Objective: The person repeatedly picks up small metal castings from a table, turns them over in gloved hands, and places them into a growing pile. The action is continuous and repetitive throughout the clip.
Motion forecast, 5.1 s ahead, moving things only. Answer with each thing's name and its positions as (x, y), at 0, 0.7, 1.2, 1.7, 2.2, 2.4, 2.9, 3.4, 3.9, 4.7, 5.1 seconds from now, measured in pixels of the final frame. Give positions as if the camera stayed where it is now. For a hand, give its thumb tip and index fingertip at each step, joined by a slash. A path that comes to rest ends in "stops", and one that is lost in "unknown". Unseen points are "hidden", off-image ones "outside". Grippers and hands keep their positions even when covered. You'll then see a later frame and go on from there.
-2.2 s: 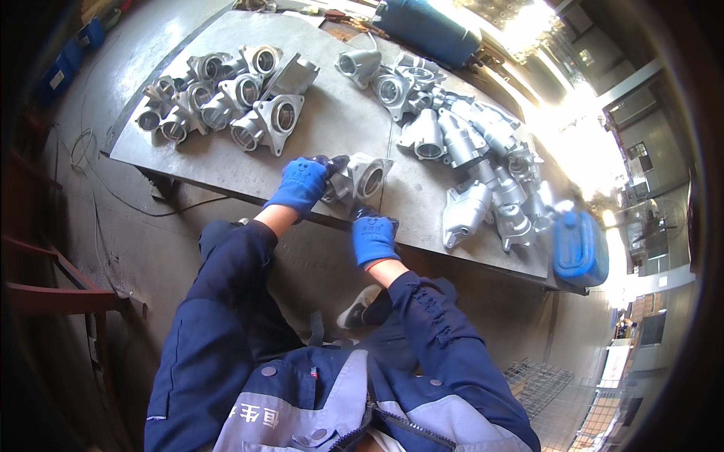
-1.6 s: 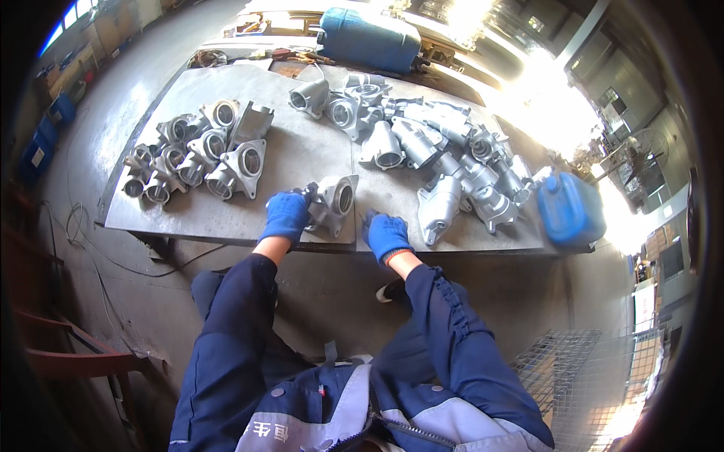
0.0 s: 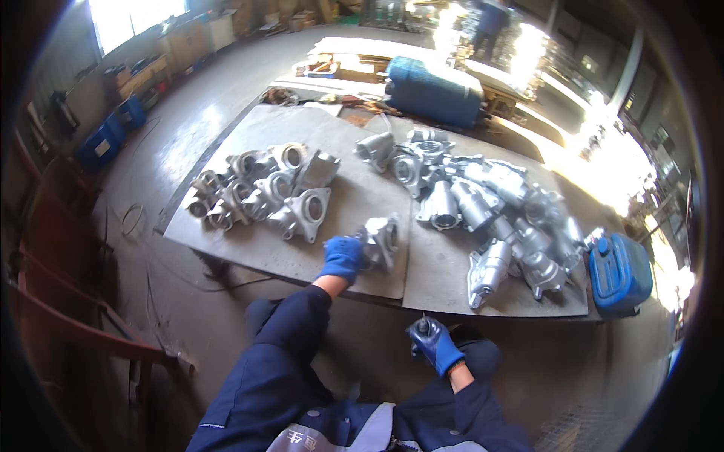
aluminum casting with triangular flange: (378, 242) (348, 204) stops
aluminum casting with triangular flange: (439, 205) (437, 208) (402, 224) (384, 271) (386, 274) (385, 275) (384, 274) (378, 268) stops
small handheld deburring tool: (424, 329) (469, 319) (464, 313) (412, 310) (404, 294) (397, 305) (418, 276) (395, 293) (414, 265) (403, 281) (399, 299)
left hand: (368, 254)/(364, 233) (439, 226)/(442, 195) (399, 242)/(410, 215) (390, 297)/(387, 251) (382, 291)/(412, 262) (378, 287)/(407, 261) (381, 288)/(404, 261) (373, 285)/(398, 253) (369, 281)/(397, 253) (372, 283)/(398, 256) (373, 284)/(393, 252)
right hand: (408, 327)/(412, 331) (478, 306)/(461, 295) (470, 298)/(458, 285) (410, 311)/(415, 298) (407, 303)/(406, 302) (393, 312)/(392, 312) (420, 280)/(423, 278) (392, 302)/(394, 299) (415, 270)/(414, 269) (401, 285)/(402, 286) (395, 295)/(398, 294)

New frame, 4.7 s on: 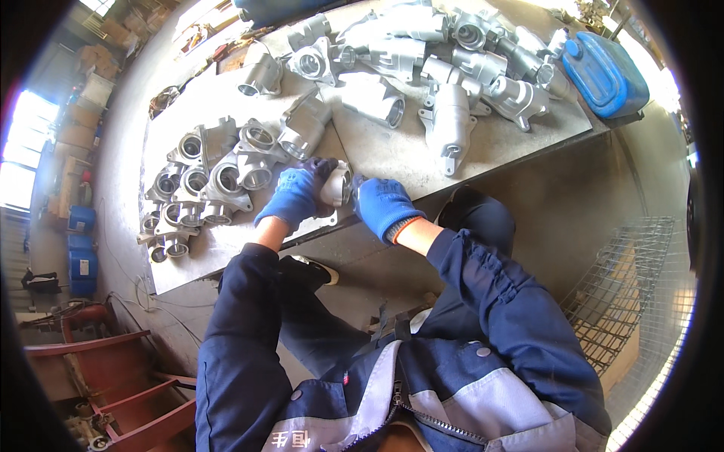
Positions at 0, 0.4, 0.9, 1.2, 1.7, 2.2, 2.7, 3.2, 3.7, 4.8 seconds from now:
aluminum casting with triangular flange: (328, 186) (324, 189) (317, 182) (329, 178) (331, 179) (313, 192) (323, 180) (328, 180) stops
small handheld deburring tool: (358, 188) (365, 208) (337, 167) (368, 165) (361, 172) (356, 196) (358, 166) (352, 170) (360, 190) (368, 187)
left hand: (328, 209)/(336, 165) (329, 210)/(329, 165) (307, 191)/(310, 163) (310, 179)/(313, 165) (308, 178)/(310, 160) (297, 182)/(301, 168) (318, 190)/(316, 156) (319, 191)/(317, 155) (319, 189)/(316, 154) (322, 211)/(294, 185)
right hand: (357, 194)/(361, 192) (357, 208)/(363, 203) (323, 171)/(326, 176) (365, 163)/(370, 164) (361, 179)/(363, 180) (343, 202)/(348, 200) (354, 170)/(357, 170) (355, 173)/(356, 173) (366, 198)/(366, 199) (367, 189)/(372, 183)

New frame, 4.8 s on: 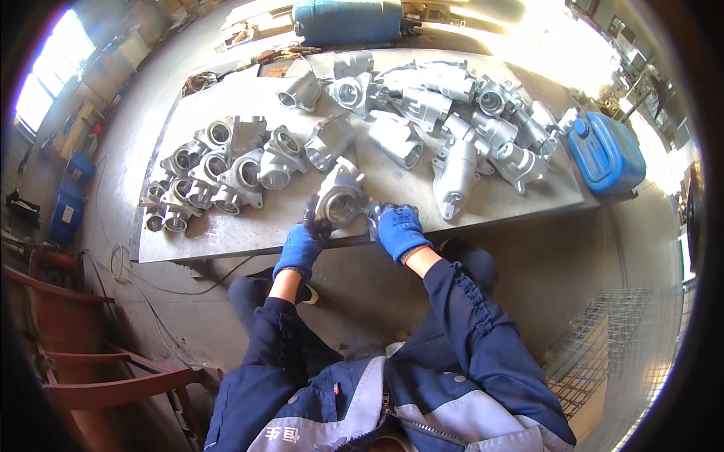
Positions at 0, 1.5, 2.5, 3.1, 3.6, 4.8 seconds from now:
aluminum casting with triangular flange: (340, 197) (349, 197) (348, 196) (346, 206) (355, 205) (329, 194)
small handheld deburring tool: (373, 216) (380, 218) (366, 195) (362, 193) (358, 245) (357, 202)
left hand: (326, 228)/(308, 197) (345, 232)/(326, 209) (358, 235)/(333, 209) (361, 168)/(359, 166) (358, 167)/(356, 168) (319, 177)/(318, 170)
right hand: (373, 217)/(378, 213) (384, 218)/(387, 218) (367, 198)/(370, 193) (362, 205)/(365, 205) (357, 258)/(358, 257) (345, 202)/(345, 200)

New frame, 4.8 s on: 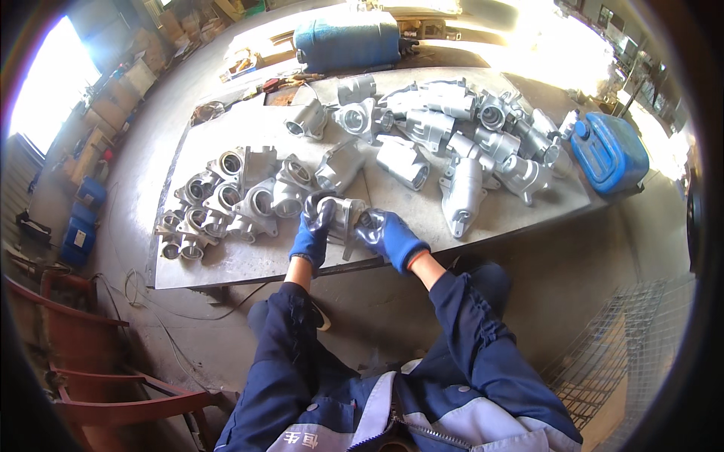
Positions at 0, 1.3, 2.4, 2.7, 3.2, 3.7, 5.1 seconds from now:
aluminum casting with triangular flange: (342, 219) (344, 218) (350, 206) (353, 206) (347, 212) (350, 230) (356, 228)
small handheld deburring tool: (369, 226) (362, 239) (368, 209) (370, 230) (351, 316) (372, 243) (377, 230)
left hand: (331, 204)/(329, 196) (333, 202)/(334, 197) (340, 172)/(340, 179) (338, 173)/(339, 179) (326, 187)/(328, 187) (332, 187)/(337, 194) (337, 235)/(341, 218)
right hand: (357, 226)/(357, 224) (368, 245)/(368, 245) (371, 212)/(372, 215) (367, 234)/(369, 241) (351, 311)/(356, 309) (354, 252)/(356, 239) (377, 235)/(376, 230)

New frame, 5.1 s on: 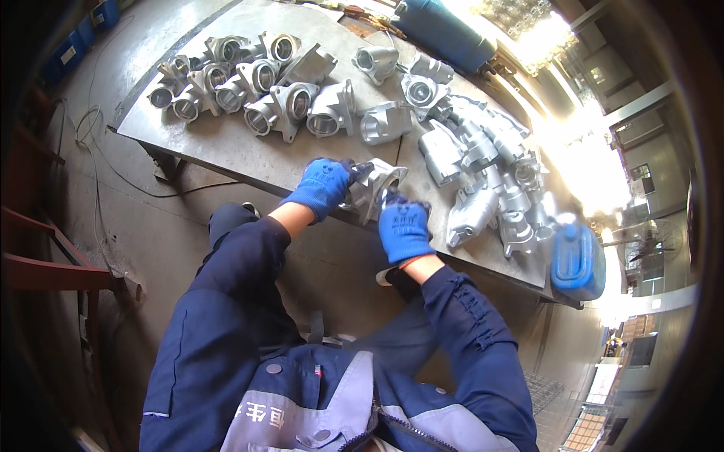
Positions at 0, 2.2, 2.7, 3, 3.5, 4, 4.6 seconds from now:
aluminum casting with triangular flange: (372, 186) (356, 189) (356, 192) (357, 192) (281, 161) (254, 155) (226, 138)
small handheld deburring tool: (390, 200) (379, 212) (393, 178) (385, 208) (383, 250) (283, 169) (294, 186)
left hand: (350, 181)/(364, 169) (325, 199)/(318, 189) (325, 205)/(322, 187) (329, 210)/(324, 190) (255, 132)/(261, 126) (252, 157)/(234, 130) (216, 128)/(197, 107)
right hand: (388, 204)/(388, 200) (378, 215)/(376, 216) (397, 185)/(397, 185) (383, 212)/(381, 215) (375, 245)/(377, 249) (271, 163)/(280, 162) (299, 153)/(296, 147)

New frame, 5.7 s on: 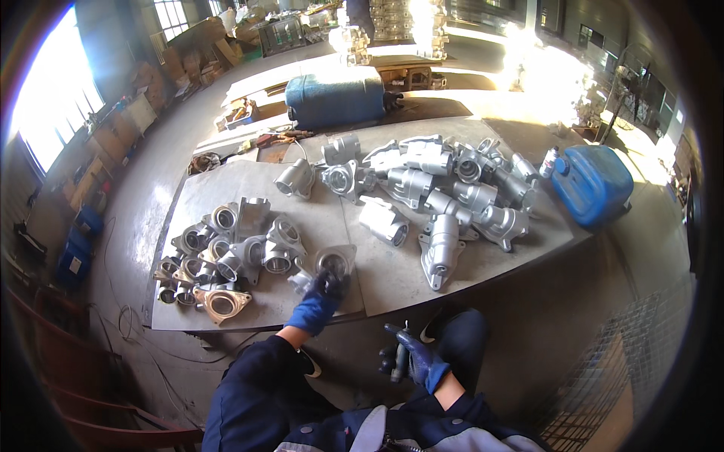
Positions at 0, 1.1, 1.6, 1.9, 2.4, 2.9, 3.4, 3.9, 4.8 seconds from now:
aluminum casting with triangular flange: (325, 269) (335, 285) (337, 285) (338, 281) (339, 280) (341, 277) (343, 279) (343, 281) (340, 274)
small handheld deburring tool: (400, 357) (364, 298) (349, 263) (364, 259) (365, 253) (365, 252) (368, 253) (363, 257) (344, 281)
left hand: (335, 292)/(341, 278) (310, 303)/(316, 281) (316, 297)/(310, 290) (321, 295)/(312, 291) (319, 293)/(312, 291) (325, 296)/(315, 291) stops
right hand: (400, 334)/(388, 328) (364, 304)/(364, 305) (353, 276)/(357, 273) (370, 261)/(371, 262) (365, 257)/(369, 258) (365, 254)/(369, 257) (368, 258)/(372, 260) (365, 262)/(370, 264) (340, 289)/(346, 289)

